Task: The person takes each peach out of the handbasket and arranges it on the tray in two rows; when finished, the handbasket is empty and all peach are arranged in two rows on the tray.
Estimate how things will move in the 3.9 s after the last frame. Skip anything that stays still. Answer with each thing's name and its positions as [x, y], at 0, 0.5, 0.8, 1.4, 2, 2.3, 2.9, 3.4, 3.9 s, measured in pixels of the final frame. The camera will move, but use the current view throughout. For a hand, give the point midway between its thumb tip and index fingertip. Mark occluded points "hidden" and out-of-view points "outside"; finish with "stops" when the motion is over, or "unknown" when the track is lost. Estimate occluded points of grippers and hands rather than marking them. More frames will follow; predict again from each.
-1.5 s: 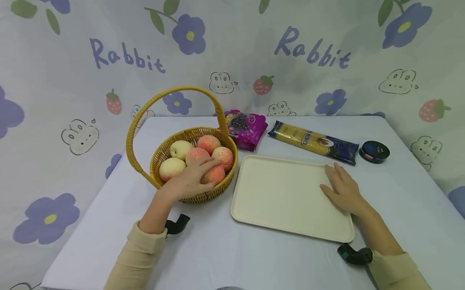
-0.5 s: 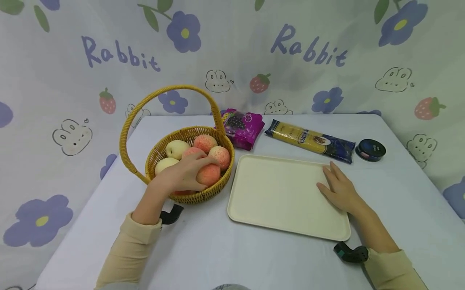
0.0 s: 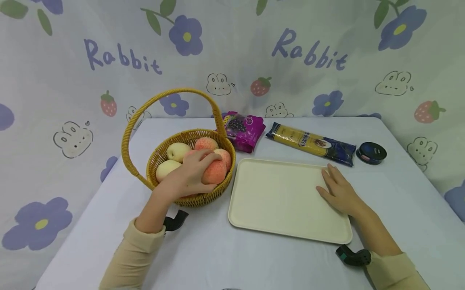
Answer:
pink and yellow peach: [214, 171] [240, 173] [257, 178] [284, 171] [301, 174] [307, 177] stops
left hand: [213, 173] [242, 178] [258, 182] [286, 178] [304, 180] [311, 182] [314, 177] [307, 173] [298, 166]

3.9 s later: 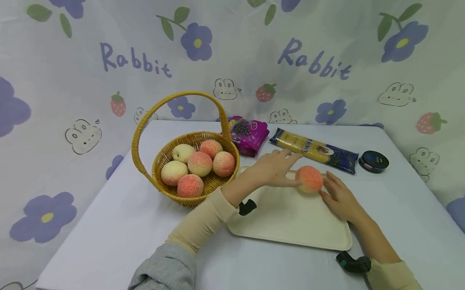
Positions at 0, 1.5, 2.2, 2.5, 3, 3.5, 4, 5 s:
pink and yellow peach: [200, 164] [200, 164] [201, 164] [201, 164] [201, 165] [201, 163] [205, 152] [246, 150]
left hand: [300, 170] [203, 149] [202, 162] [202, 164] [202, 165] [202, 163] [207, 151] [246, 158]

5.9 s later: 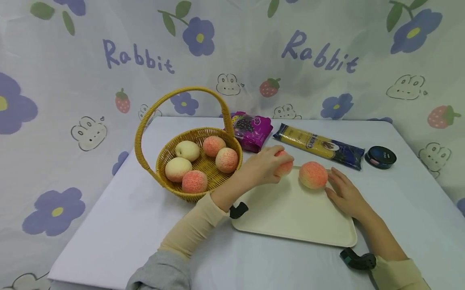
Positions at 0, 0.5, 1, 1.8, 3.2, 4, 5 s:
pink and yellow peach: [282, 164] [287, 172] stops
left hand: [283, 170] [289, 176] [291, 178] [288, 173] [251, 161] [224, 161] [200, 181]

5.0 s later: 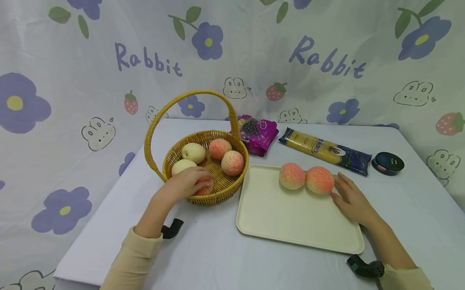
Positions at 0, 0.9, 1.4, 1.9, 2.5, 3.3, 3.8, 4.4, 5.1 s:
pink and yellow peach: [202, 184] [202, 184] [205, 183] [213, 181] [217, 179] [214, 177] [212, 174] [230, 168] [262, 172]
left hand: [207, 183] [203, 181] [207, 181] [214, 187] [218, 183] [214, 181] [213, 179] [230, 173] [266, 177]

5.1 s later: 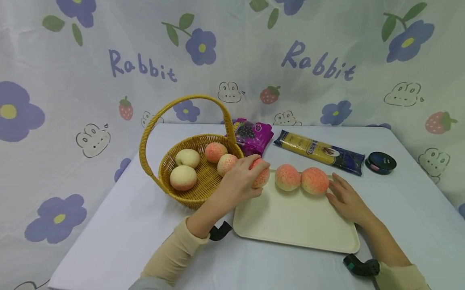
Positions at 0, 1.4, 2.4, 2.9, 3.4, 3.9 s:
left hand: [261, 178] [268, 179] [265, 176] [262, 174] [240, 166] [227, 157]

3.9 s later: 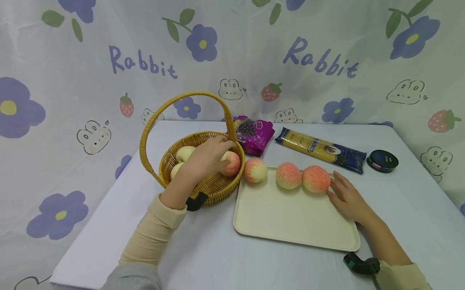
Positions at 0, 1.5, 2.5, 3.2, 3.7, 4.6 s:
pink and yellow peach: [230, 164] [229, 166] [229, 162] [234, 147] [246, 153] [288, 176]
left hand: [228, 155] [226, 175] [228, 169] [237, 148] [250, 151] [291, 177]

